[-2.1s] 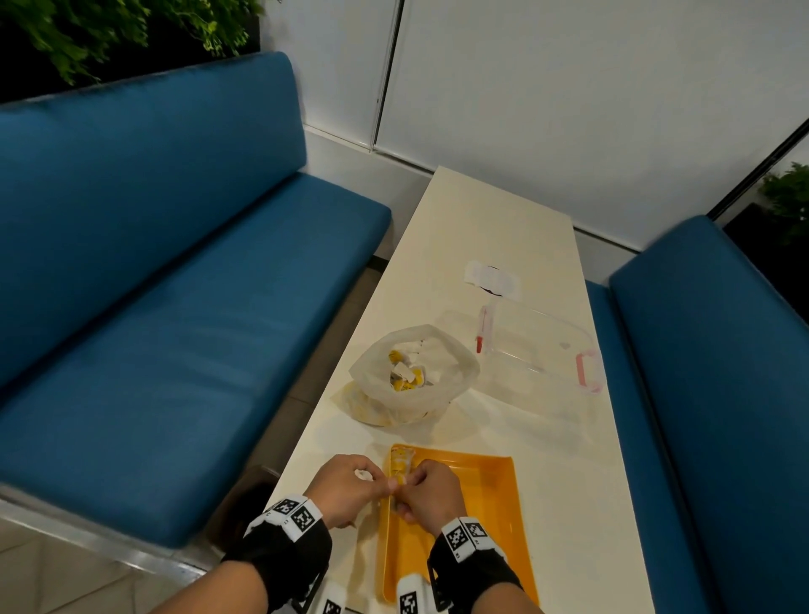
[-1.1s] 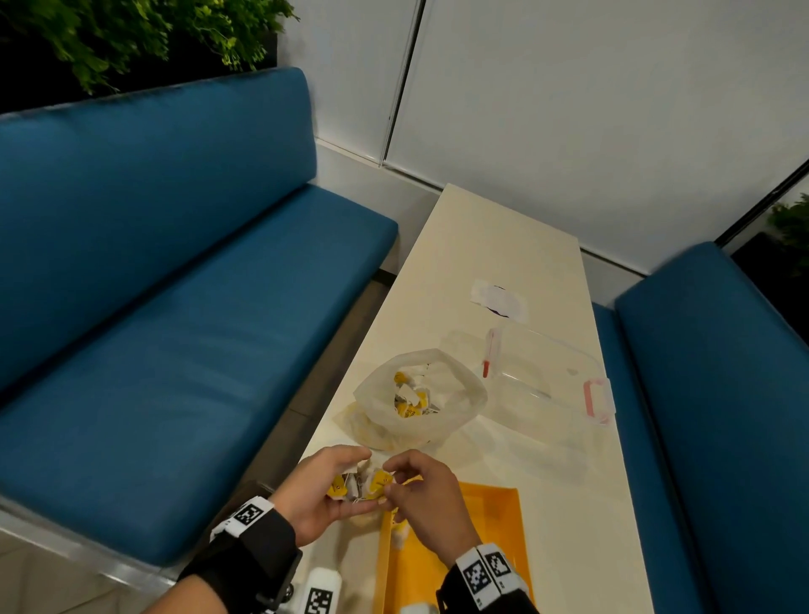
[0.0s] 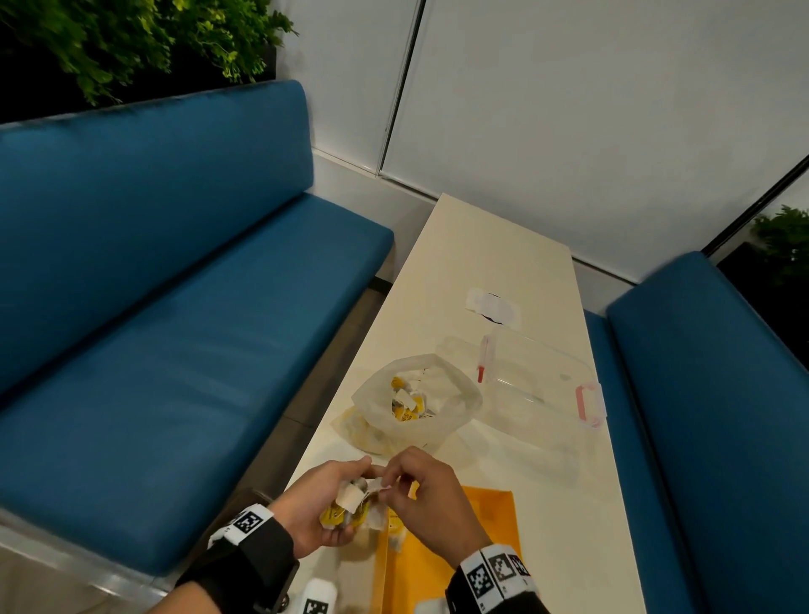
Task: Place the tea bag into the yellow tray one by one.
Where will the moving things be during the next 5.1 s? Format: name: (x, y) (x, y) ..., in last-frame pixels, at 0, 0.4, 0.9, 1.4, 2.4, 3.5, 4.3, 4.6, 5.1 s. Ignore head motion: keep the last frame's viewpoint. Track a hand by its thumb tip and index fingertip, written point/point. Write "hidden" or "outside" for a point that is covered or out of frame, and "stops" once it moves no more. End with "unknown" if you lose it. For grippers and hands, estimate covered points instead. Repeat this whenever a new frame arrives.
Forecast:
small bunch of tea bags: (350, 504) (337, 515) (330, 519) (349, 495) (359, 486) (354, 527) (363, 486) (355, 491) (366, 488)
tea bag with yellow tag: (375, 491) (395, 478) (400, 490) (412, 484) (418, 519) (402, 540) (399, 554) (399, 554) hidden
tea bag with yellow tag: hidden hidden hidden hidden hidden hidden (387, 479) (398, 476) (424, 480)
left hand: (368, 459)/(386, 479) (377, 476)/(379, 481) (361, 505)/(369, 486) (377, 485)/(383, 479) (395, 481)/(379, 494) (380, 496)/(380, 509) (370, 455)/(384, 461) (370, 455)/(381, 457) (386, 479)/(388, 472)
right hand: (381, 495)/(386, 490) (400, 477)/(412, 475) (410, 493)/(416, 487) (426, 489)/(430, 482) (421, 520)/(428, 518) (397, 541)/(412, 526) (375, 490)/(396, 500) (403, 484)/(409, 484) (444, 476)/(424, 473)

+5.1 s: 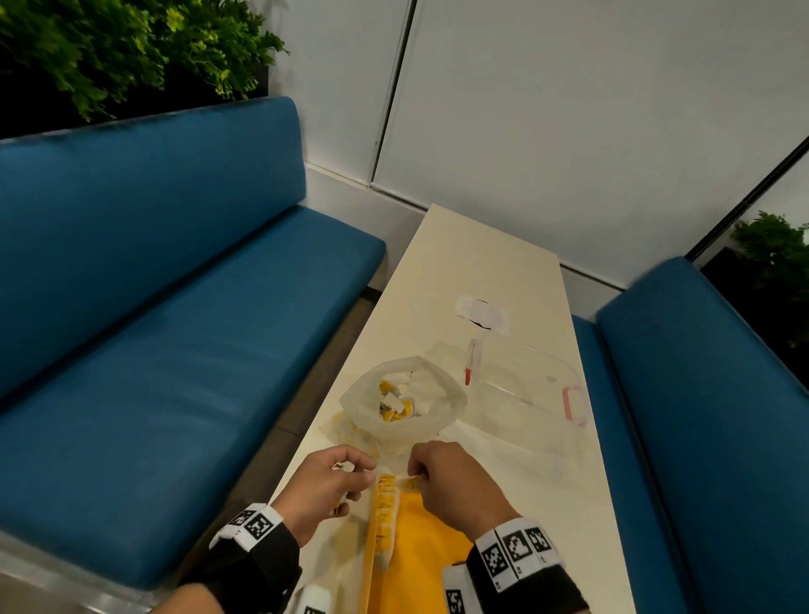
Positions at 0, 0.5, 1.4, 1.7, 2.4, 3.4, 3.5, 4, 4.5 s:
small bunch of tea bags: (352, 488) (364, 484) (344, 488) hidden hidden (329, 512) (335, 514) (350, 525) (331, 544)
tea bag with yellow tag: (410, 480) (401, 491) (402, 495) (392, 558) (384, 561) (361, 563) hidden hidden hidden
left hand: (372, 479)/(374, 472) (405, 501)/(402, 491) (383, 488)/(368, 499) (387, 518)/(361, 524) (382, 527)/(366, 540) (335, 453)/(363, 484) (339, 456)/(370, 486) (368, 490)/(379, 495) (352, 534)/(378, 502)
right hand: (429, 474)/(410, 473) (404, 480)/(394, 478) (411, 494)/(415, 498) (397, 556)/(402, 550) (392, 554)/(391, 546) (380, 501)/(379, 494) (366, 512)/(369, 496) (377, 528)/(380, 514) (386, 525)/(387, 507)

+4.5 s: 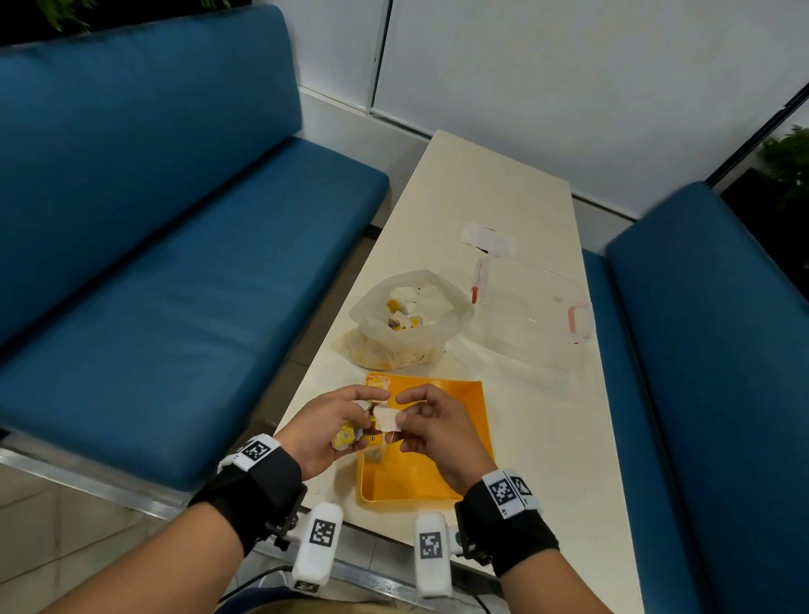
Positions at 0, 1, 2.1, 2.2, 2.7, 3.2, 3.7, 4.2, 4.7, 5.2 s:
small bunch of tea bags: (348, 434) hidden (344, 416) (345, 417) (327, 407) (346, 399) (346, 406) (342, 386) (338, 386) (338, 415)
tea bag with yellow tag: (386, 419) (408, 400) (376, 454) (375, 455) (373, 455) hidden hidden hidden hidden hidden
tea bag with yellow tag: hidden hidden hidden hidden hidden hidden (364, 401) (377, 388) (390, 395) (387, 462)
left hand: (367, 427)/(390, 399) (372, 394)/(371, 397) (374, 432)/(360, 429) (374, 433)/(360, 431) (330, 359)/(353, 384) (341, 353)/(374, 374) (365, 387)/(375, 389) (373, 410)/(365, 380) (370, 401)/(363, 381) (366, 426)/(356, 420)
right hand: (398, 418)/(398, 404) (413, 400)/(420, 403) (385, 440)/(380, 439) (385, 441)/(382, 438) (374, 414)/(379, 407) (341, 421)/(333, 398) (380, 395)/(367, 389) (384, 392)/(392, 373) (395, 393)/(394, 393) (402, 447)/(387, 448)

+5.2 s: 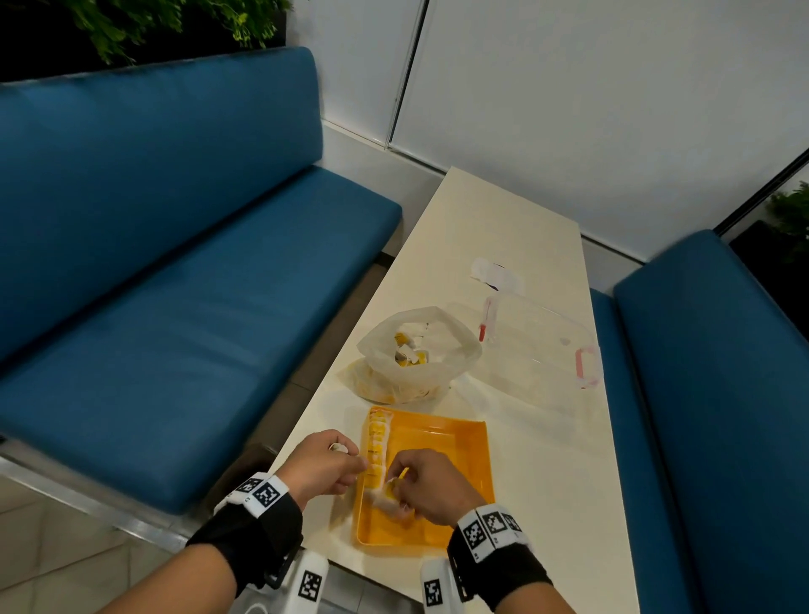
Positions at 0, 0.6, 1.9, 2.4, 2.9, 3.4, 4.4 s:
tea bag with yellow tag: (387, 503) (375, 505) (373, 494) (373, 503) (373, 503) hidden hidden
tea bag with yellow tag: hidden hidden hidden (350, 448) (369, 444) (377, 441) (399, 441)
left hand: (367, 463)/(357, 455) (371, 474)/(356, 461) (369, 466)/(357, 467) (335, 402)/(365, 434) (370, 442)/(375, 434) (369, 434)/(368, 435) (365, 437)/(357, 428)
right hand: (402, 487)/(387, 487) (378, 496)/(375, 488) (375, 488)/(369, 483) (352, 445)/(346, 423) (376, 444)/(372, 439) (375, 439)/(379, 440) (401, 442)/(406, 443)

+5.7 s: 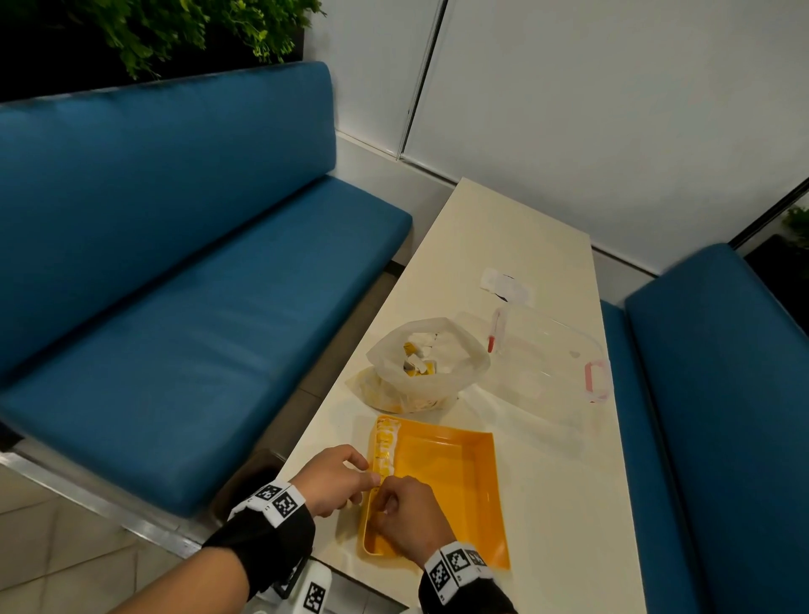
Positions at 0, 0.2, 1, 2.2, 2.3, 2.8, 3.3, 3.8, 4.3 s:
tea bag with yellow tag: hidden hidden (341, 472) (406, 439) (401, 438) (397, 429) (397, 448) (383, 537) (383, 525)
left hand: (380, 473)/(368, 466) (379, 472)/(368, 466) (348, 405)/(370, 458) (344, 442)/(375, 429) (363, 436)/(381, 421) (396, 429)/(391, 418) (382, 430)/(376, 422) (383, 480)/(371, 454) (380, 480)/(371, 456)
right hand: (380, 514)/(371, 508) (380, 501)/(371, 493) (349, 460)/(342, 445) (412, 428)/(409, 432) (407, 429)/(405, 433) (394, 429)/(394, 421) (402, 442)/(405, 443) (390, 520)/(385, 515) (386, 509)/(383, 497)

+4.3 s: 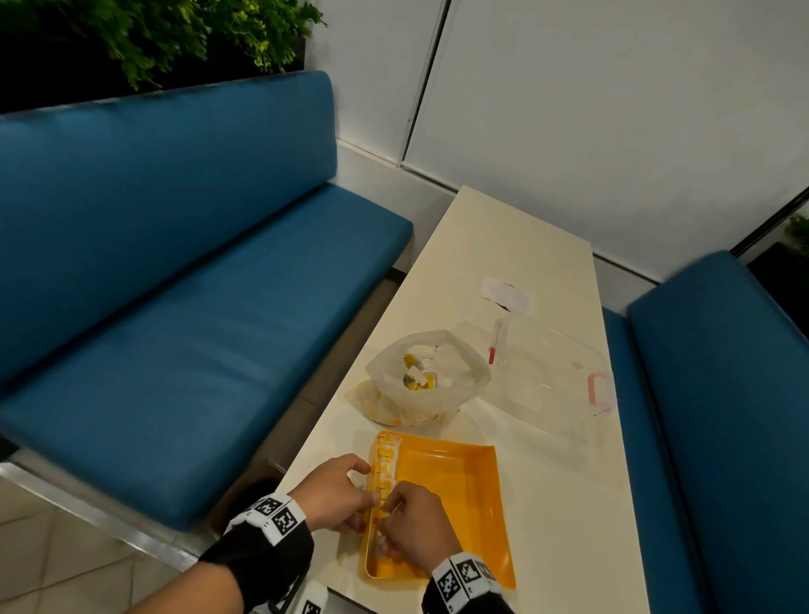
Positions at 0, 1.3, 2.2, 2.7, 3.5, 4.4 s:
translucent plastic bag: (425, 377) (421, 399) (431, 390) (422, 388) (426, 370) (426, 370)
large bunch of tea bags: hidden (423, 395) (430, 388) (416, 351) (396, 414) (397, 452)
left hand: (380, 497)/(370, 472) (419, 399)/(418, 387) (426, 379)/(439, 375) (425, 343)/(432, 329) (400, 417)/(411, 406) (401, 448)/(424, 428)
right hand: (385, 527)/(383, 514) (459, 397)/(456, 388) (481, 387)/(479, 380) (479, 388)/(483, 383) (427, 441)/(418, 393) (400, 446)/(393, 416)

